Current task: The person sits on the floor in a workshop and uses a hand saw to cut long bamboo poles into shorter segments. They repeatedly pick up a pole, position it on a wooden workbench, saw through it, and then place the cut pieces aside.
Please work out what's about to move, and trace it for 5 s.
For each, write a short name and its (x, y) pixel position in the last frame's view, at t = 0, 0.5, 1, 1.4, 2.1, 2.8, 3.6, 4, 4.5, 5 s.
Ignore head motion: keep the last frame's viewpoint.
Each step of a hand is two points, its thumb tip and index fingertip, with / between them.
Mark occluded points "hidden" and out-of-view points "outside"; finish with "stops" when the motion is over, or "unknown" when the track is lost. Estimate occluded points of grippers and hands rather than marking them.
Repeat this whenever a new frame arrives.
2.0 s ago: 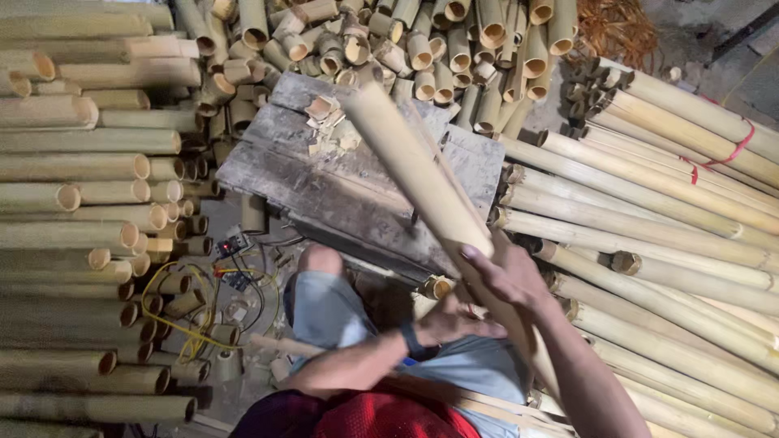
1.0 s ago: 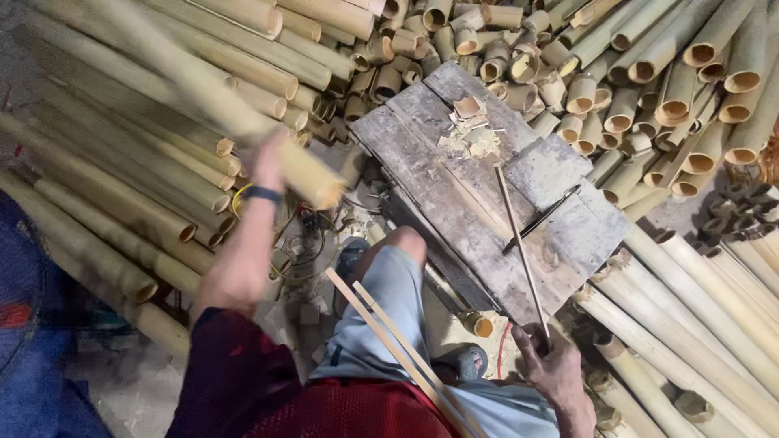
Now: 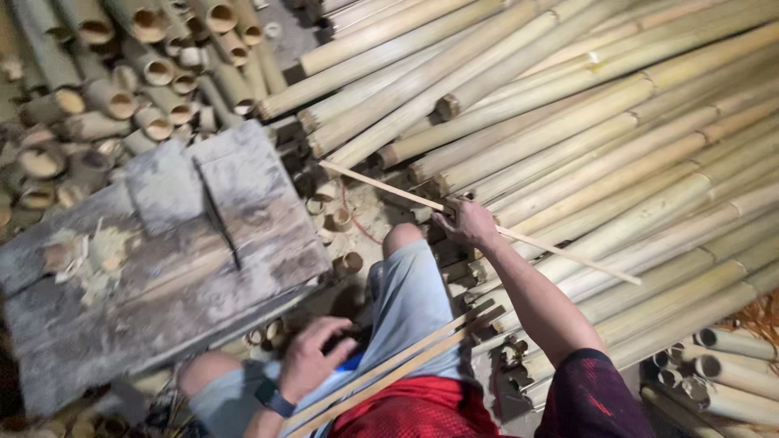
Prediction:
long bamboo pole: (621, 107) (621, 107) (618, 96) (572, 145) (388, 238) (272, 295) (280, 311) (282, 311) (290, 311) (282, 312)
thin bamboo measuring stick: (481, 223) (474, 209) (483, 204) (365, 322) (467, 191) (356, 318) (342, 329) stops
thin bamboo measuring stick: (383, 367) (383, 367) (383, 367) (383, 367) (383, 367) (383, 367) (354, 321) (424, 195) (408, 213) (416, 201)
right hand: (434, 216)/(447, 216) (430, 199)/(450, 176) (456, 185)/(471, 165) (412, 285)/(415, 251) (434, 223)/(431, 190) (336, 344)/(319, 332) (408, 299)/(395, 299) (430, 210)/(428, 195) (415, 223)/(407, 209) (418, 220)/(399, 210)

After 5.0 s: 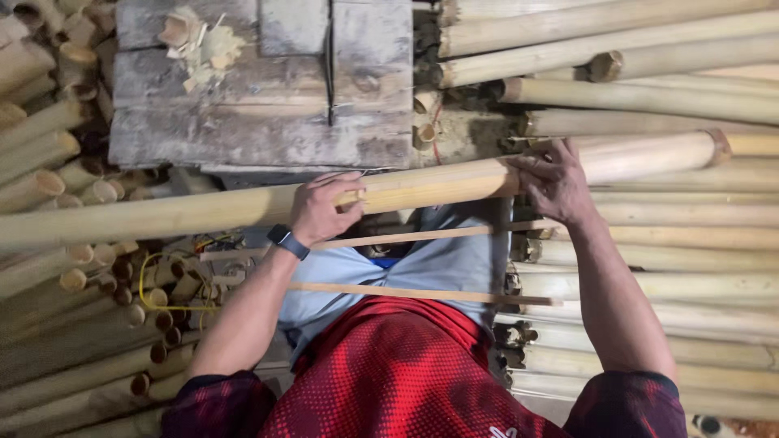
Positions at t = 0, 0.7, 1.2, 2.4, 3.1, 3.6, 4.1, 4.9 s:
long bamboo pole: (347, 197) (354, 196) (350, 196) (313, 107) (305, 102) (301, 98) (302, 91) (311, 99)
left hand: (359, 201)/(359, 185) (369, 205)/(364, 187) (339, 221)/(334, 178) (293, 120)/(268, 83) (279, 101)/(254, 81) (276, 82)/(256, 78) (266, 63)/(260, 66) (272, 58)/(268, 81)
right hand: (523, 178)/(510, 158) (509, 174)/(508, 160) (514, 198)/(501, 155) (485, 128)/(482, 86) (468, 127)/(470, 80) (470, 122)/(467, 77) (460, 110)/(474, 72) (457, 109)/(476, 67)

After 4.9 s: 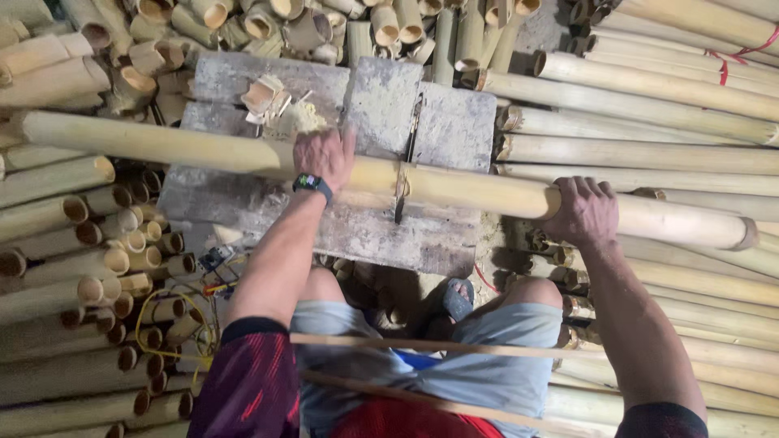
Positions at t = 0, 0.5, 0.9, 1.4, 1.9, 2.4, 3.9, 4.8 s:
long bamboo pole: (383, 178) (386, 172) (393, 177) (228, 146) (272, 197) (331, 263) (579, 236) (581, 238)
yellowish bamboo segment: hidden hidden hidden (640, 268) (708, 289) stops
thin bamboo measuring stick: hidden hidden hidden (664, 266) (696, 305) (454, 395) (393, 391) (393, 391)
left hand: (355, 132)/(342, 149) (366, 140)/(356, 149) (374, 139)/(360, 150) (282, 219)/(299, 168) (322, 244)/(341, 198) (425, 282)/(429, 234) (481, 228)/(490, 193) (489, 235)/(488, 191)
right hand: (529, 220)/(557, 186) (525, 216)/(562, 183) (532, 221)/(564, 190) (619, 284)/(656, 246) (646, 275)/(657, 279) (455, 392)/(457, 358) (592, 260)/(610, 220) (589, 263)/(606, 220)

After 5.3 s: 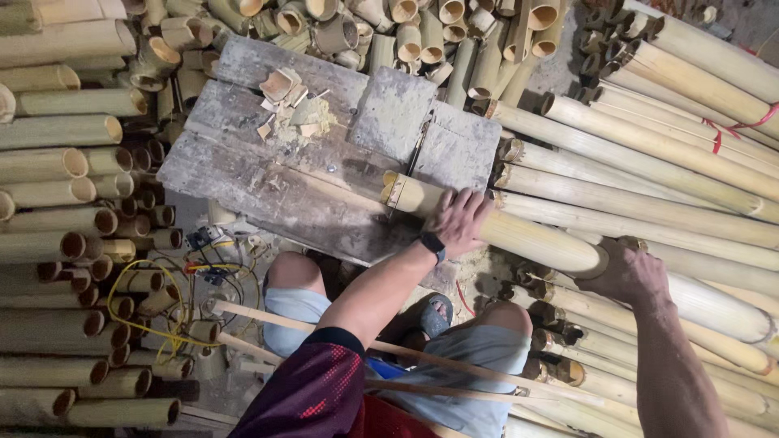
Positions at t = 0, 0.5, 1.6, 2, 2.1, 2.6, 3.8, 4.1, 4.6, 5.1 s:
long bamboo pole: (577, 255) (570, 248) (417, 171) (332, 203) (312, 206) (405, 290) (404, 280) (404, 281) (460, 259) (548, 259)
thin bamboo measuring stick: (375, 384) (375, 384) (424, 366) (402, 372) stops
thin bamboo measuring stick: (401, 396) (401, 396) (401, 396) (405, 398) (490, 396) (468, 301) (419, 268) (416, 277) (467, 252) (561, 247)
left hand: (484, 242)/(487, 196) (470, 248)/(482, 198) (336, 135)/(350, 83) (286, 189)/(293, 156) (265, 196)/(279, 166) (316, 256)/(348, 230) (312, 239)/(323, 234) (316, 246)/(321, 237) (365, 218)/(374, 206) (466, 254)/(467, 220)
right hand: (573, 279)/(597, 247) (578, 273)/(596, 233) (459, 375)/(471, 352) (460, 414)/(452, 404) (508, 412)/(501, 398) (507, 333)/(516, 318) (595, 332)/(606, 332) (640, 333)/(617, 315) (519, 307)/(563, 262) (562, 286)/(576, 250)

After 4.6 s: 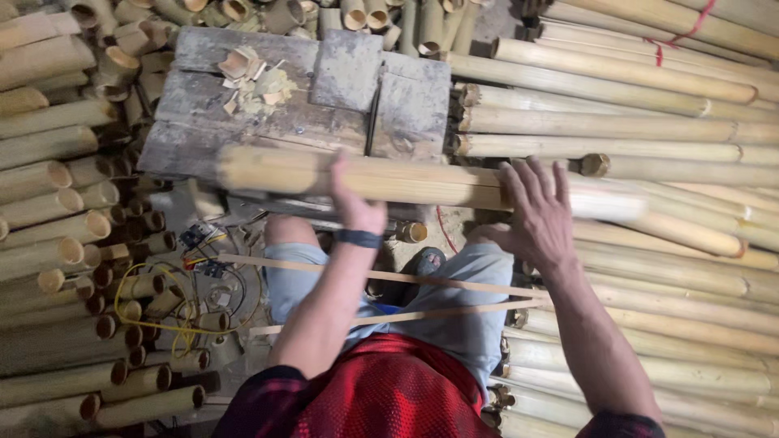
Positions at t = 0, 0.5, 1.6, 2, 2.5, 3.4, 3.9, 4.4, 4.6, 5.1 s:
long bamboo pole: (432, 185) (517, 187) (509, 164) (511, 162) (511, 160) (535, 188) (508, 219) (462, 183) (436, 149) hidden
thin bamboo measuring stick: (438, 179) (528, 175) hidden hidden hidden (551, 172) hidden hidden hidden (545, 86)
small bamboo offcut: hidden hidden hidden hidden hidden (337, 141) (321, 137) hidden hidden hidden
left hand: (338, 159)/(346, 152) (442, 196)/(437, 161) (443, 176)/(430, 136) (446, 178)/(436, 136) (446, 178)/(437, 131) (428, 173)/(405, 146) (309, 119)/(305, 120) (445, 271)/(450, 235) (488, 291)/(478, 248) outside
right hand: (493, 223)/(524, 167) (535, 212)/(542, 176) (533, 190)/(549, 149) (533, 190)/(551, 148) (530, 189)/(548, 149) (541, 215)/(561, 180) (531, 277)/(527, 256) (468, 231)/(464, 218) (436, 166)/(446, 173) (516, 159)/(509, 171)

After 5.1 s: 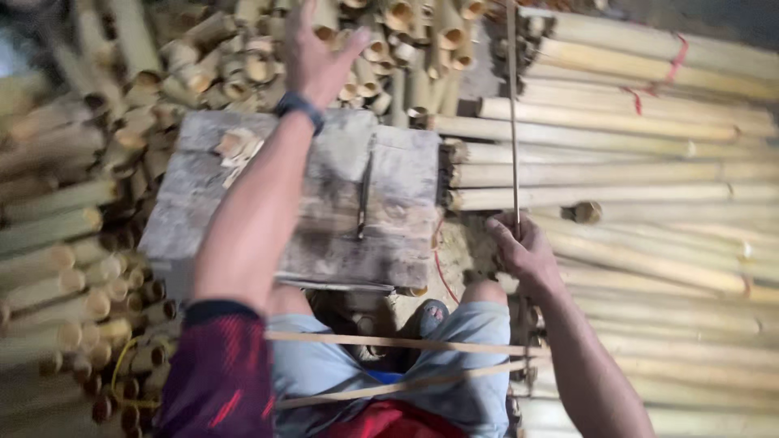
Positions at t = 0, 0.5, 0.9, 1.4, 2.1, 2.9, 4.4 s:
yellowish bamboo segment: (645, 262) (645, 262) (645, 262) (662, 256) (615, 195) (367, 304) (374, 322)
thin bamboo measuring stick: (396, 343) (412, 335) (433, 346) (424, 350) (403, 358) stops
thin bamboo measuring stick: (402, 386) (402, 386) (402, 386) (402, 386) (402, 386) (402, 386) (357, 351)
thin bamboo measuring stick: (516, 152) (584, 210) (574, 216) (586, 239) (659, 245) (405, 385) (413, 367)
left hand: (364, 39)/(319, 6) (458, 316)/(459, 301) (456, 364)/(460, 339) (413, 396)/(415, 386) (403, 283)/(398, 247) (225, 276)/(232, 270) (223, 321)/(226, 294)
right hand: (497, 219)/(493, 229) (593, 263)/(596, 276) (569, 245)/(567, 261) (573, 224)/(572, 247) (613, 326)/(620, 293) (443, 362)/(433, 342) (432, 375)/(430, 369)

